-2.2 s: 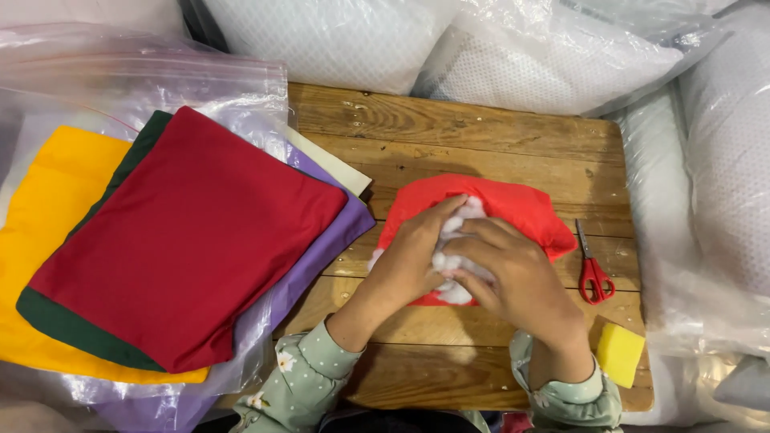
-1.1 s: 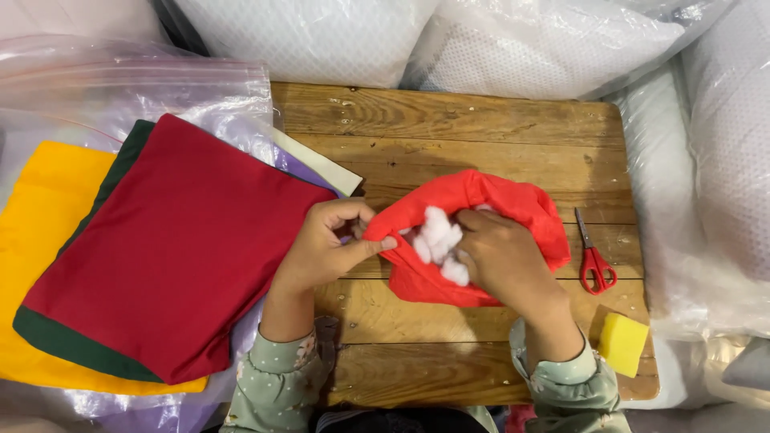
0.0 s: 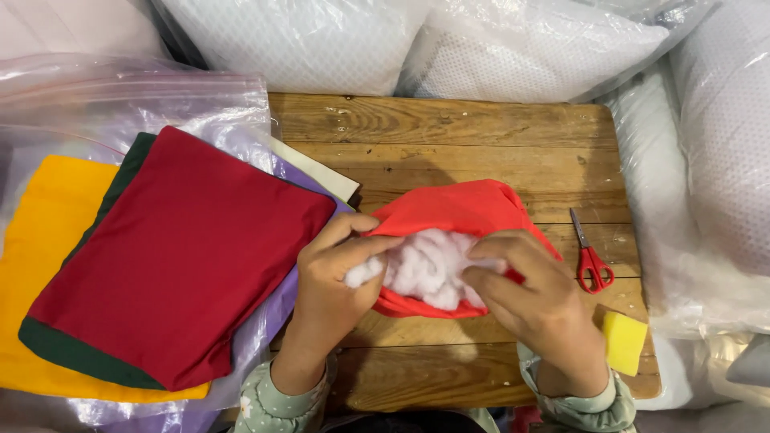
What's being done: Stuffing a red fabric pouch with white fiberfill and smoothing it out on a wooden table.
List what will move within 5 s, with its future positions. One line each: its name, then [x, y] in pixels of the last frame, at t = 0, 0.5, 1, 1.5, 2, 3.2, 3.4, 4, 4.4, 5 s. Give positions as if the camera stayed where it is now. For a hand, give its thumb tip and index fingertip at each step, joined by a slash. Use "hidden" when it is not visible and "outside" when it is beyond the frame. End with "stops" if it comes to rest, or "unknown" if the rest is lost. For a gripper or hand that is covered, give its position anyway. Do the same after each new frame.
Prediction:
red fabric pouch: [457, 241] [454, 239] [452, 245] [452, 243] [449, 237] [426, 255] [426, 273] [435, 315] [437, 288] [426, 291]
white fiberfill: [426, 267] [420, 267] [420, 264] [454, 246] [437, 228] hidden hidden hidden hidden hidden
left hand: [374, 254]/[399, 238] [401, 252]/[401, 234] [383, 253]/[405, 221] [412, 273]/[417, 216] [409, 281]/[420, 226] [377, 266]/[386, 246] [360, 265]/[371, 238] [294, 301]/[313, 283] [267, 217]/[298, 207] [305, 379]/[337, 338]
right hand: [460, 272]/[474, 275] [464, 280]/[461, 270] [431, 291]/[435, 280] [397, 297]/[402, 303] [427, 279]/[418, 268] [468, 308]/[467, 260] [504, 297]/[507, 283] [572, 313]/[583, 298] [592, 239]/[608, 231] [508, 355]/[528, 356]

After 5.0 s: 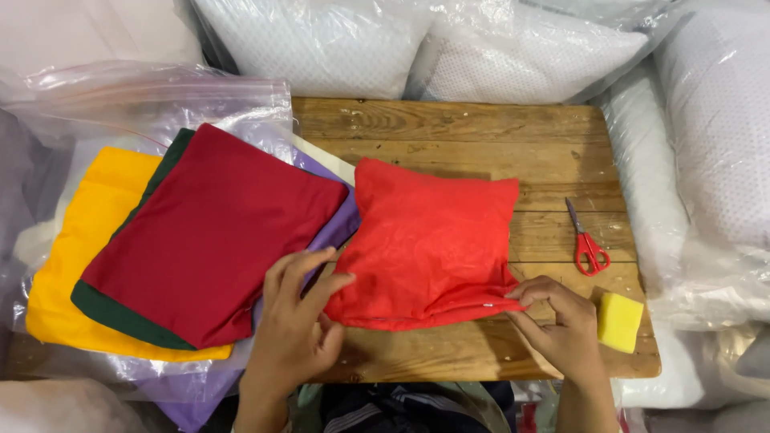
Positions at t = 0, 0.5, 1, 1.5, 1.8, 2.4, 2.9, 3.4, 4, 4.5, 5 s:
red fabric pouch: [427, 247] [419, 245] [415, 247] [415, 249] [416, 258] [437, 268] [433, 264] [438, 259] [448, 222] [446, 225] [401, 226]
left hand: [320, 320]/[348, 279] [444, 321]/[442, 314] [442, 339]/[442, 329] [450, 342]/[444, 342] [425, 346]/[421, 356] [346, 353]/[316, 322] [431, 268]/[432, 229] [383, 217]/[352, 195] [402, 221]/[400, 174] [423, 225]/[395, 177] [388, 220]/[364, 177]
right hand: [503, 310]/[522, 309] [489, 326]/[502, 337] [467, 338]/[482, 352] [454, 345]/[465, 342] [478, 350]/[488, 353] [517, 357]/[519, 329] [434, 271]/[439, 231] [512, 214]/[531, 195] [521, 197]/[525, 187] [503, 175]/[503, 156] [405, 217]/[428, 165]

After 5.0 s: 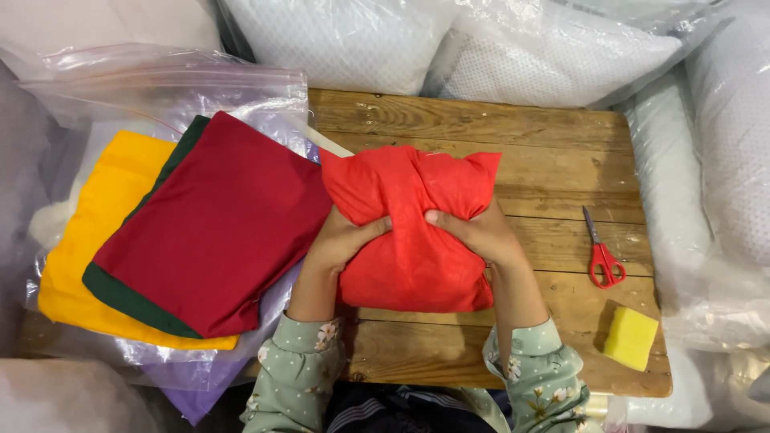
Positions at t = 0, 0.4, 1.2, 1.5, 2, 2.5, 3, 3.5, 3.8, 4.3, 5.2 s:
red fabric pouch: [413, 229] [407, 227] [418, 266] [409, 197] [355, 235] [384, 237] [386, 240] [388, 231] [390, 227] [387, 208] [382, 201]
left hand: [400, 221]/[377, 176] [386, 213]/[373, 175] [333, 267]/[360, 273] [281, 201]/[304, 234] [348, 208]/[359, 171] [359, 191]/[358, 158] [337, 197]/[330, 176] [328, 177]/[328, 171] [356, 211]/[340, 178] [343, 191]/[326, 169] [346, 229]/[300, 155]
right hand: [418, 220]/[444, 168] [424, 217]/[435, 182] [480, 281]/[462, 260] [556, 246]/[519, 224] [460, 191]/[447, 163] [425, 196]/[424, 171] [452, 201]/[448, 182] [464, 175]/[478, 154] [427, 203]/[446, 172] [441, 187]/[479, 147] [442, 225]/[484, 141]

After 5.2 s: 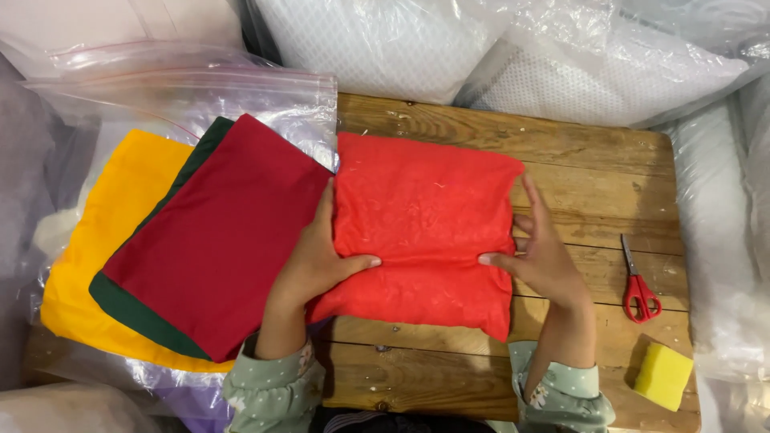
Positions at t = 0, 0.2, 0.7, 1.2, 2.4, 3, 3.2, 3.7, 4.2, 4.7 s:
red fabric pouch: [421, 235] [420, 233] [423, 227] [426, 236] [419, 236] [416, 231] [417, 233] [412, 238] [409, 234] [428, 255]
left hand: [384, 265]/[333, 178] [397, 231]/[363, 171] [417, 244]/[410, 200] [416, 228]/[406, 209] [359, 216]/[318, 172] [394, 242]/[373, 189] [394, 250]/[375, 187] [425, 264]/[383, 189] [427, 282]/[388, 206] [379, 238]/[369, 200]
right hand: [483, 260]/[531, 171] [495, 222]/[533, 174] [432, 236]/[440, 191] [497, 197]/[535, 172] [378, 273]/[373, 227] [387, 226]/[380, 189] [417, 187]/[423, 155] [460, 226]/[475, 192] [400, 213]/[398, 178] [493, 237]/[495, 219]

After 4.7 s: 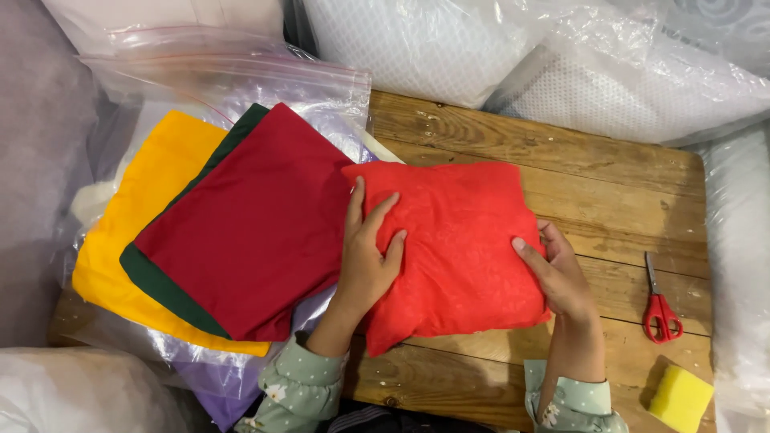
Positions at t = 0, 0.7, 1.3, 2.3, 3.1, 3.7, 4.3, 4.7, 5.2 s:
red fabric pouch: [449, 253] [467, 251] [483, 257] [461, 252] [504, 251] stops
stack of maroon, green and yellow fabric covers: [235, 226] [236, 230] [161, 239] [227, 214] stops
small clear zip bag: hidden hidden [288, 235] [280, 205] [450, 207] [441, 222] [480, 222] [515, 179] [427, 159]
left hand: [401, 232]/[394, 194] [350, 244]/[322, 198] [132, 230]/[111, 228] [318, 184]/[295, 170] [503, 260]/[506, 244] [494, 246]/[490, 238] [488, 258]/[484, 214] [441, 239]/[466, 244] [370, 260]/[380, 258]
right hand: [514, 240]/[517, 223] [539, 236]/[567, 210] [557, 242]/[575, 213] [487, 245]/[505, 211] [509, 226]/[514, 194] [480, 259]/[503, 238] [522, 232]/[557, 218] [553, 216]/[599, 174] [459, 250]/[479, 196]

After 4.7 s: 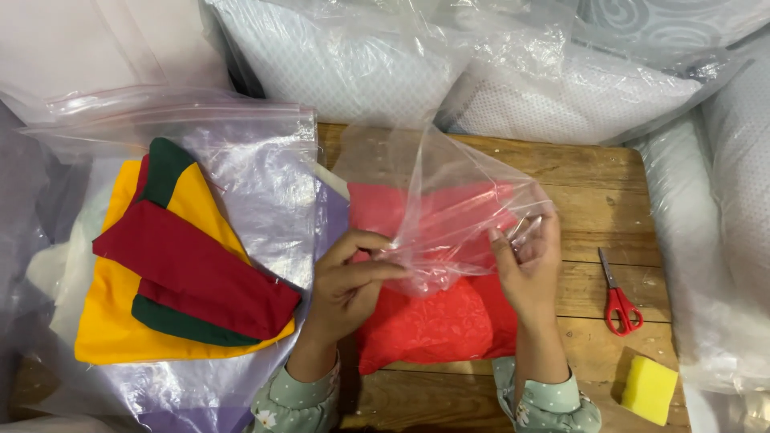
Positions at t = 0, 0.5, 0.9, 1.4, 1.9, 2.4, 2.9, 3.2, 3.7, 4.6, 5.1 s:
red fabric pouch: [436, 274] [436, 274] [436, 274] [433, 277] [433, 279] [436, 266] [432, 238] [430, 245] [444, 267] [439, 262] [441, 251]
small clear zip bag: [433, 207] [346, 198] [296, 283] [255, 293] [222, 253] stops
left hand: [382, 267]/[404, 270] [312, 296]/[318, 295] [273, 418]/[262, 404] [340, 260]/[350, 256] [408, 243]/[385, 203] [371, 210]/[360, 203] [391, 228]/[311, 169] [405, 277]/[374, 187] [433, 264]/[409, 203] [419, 249]/[398, 207] [387, 272]/[312, 184]
right hand: [493, 230]/[529, 186] [409, 273]/[421, 219] [394, 277]/[408, 218] [476, 239]/[488, 203] [476, 236]/[483, 215] [490, 229]/[521, 195] [511, 226]/[571, 189] [467, 263]/[504, 192] [496, 254]/[520, 201] [460, 238]/[478, 203] [510, 255]/[520, 208]

